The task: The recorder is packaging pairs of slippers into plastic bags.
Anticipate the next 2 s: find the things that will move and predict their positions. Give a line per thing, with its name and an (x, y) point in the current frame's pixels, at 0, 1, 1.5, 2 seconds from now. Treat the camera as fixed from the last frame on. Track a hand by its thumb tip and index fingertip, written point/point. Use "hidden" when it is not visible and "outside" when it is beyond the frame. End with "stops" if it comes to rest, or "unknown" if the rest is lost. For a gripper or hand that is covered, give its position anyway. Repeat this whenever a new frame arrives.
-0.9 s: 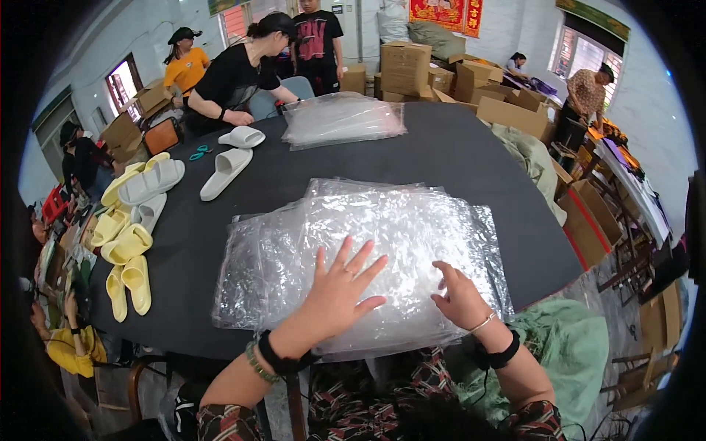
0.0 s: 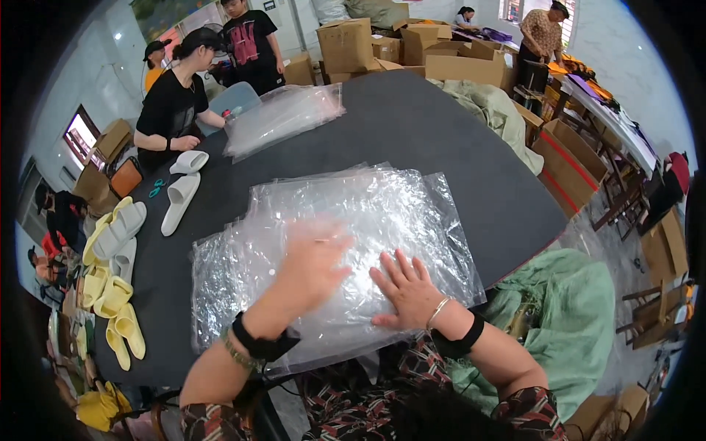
left hand: (339, 271)/(338, 242) (332, 307)/(326, 266) (344, 305)/(336, 267) (321, 307)/(308, 264)
right hand: (375, 320)/(377, 268) (386, 320)/(384, 269) (506, 350)/(509, 345) (489, 322)/(517, 308)

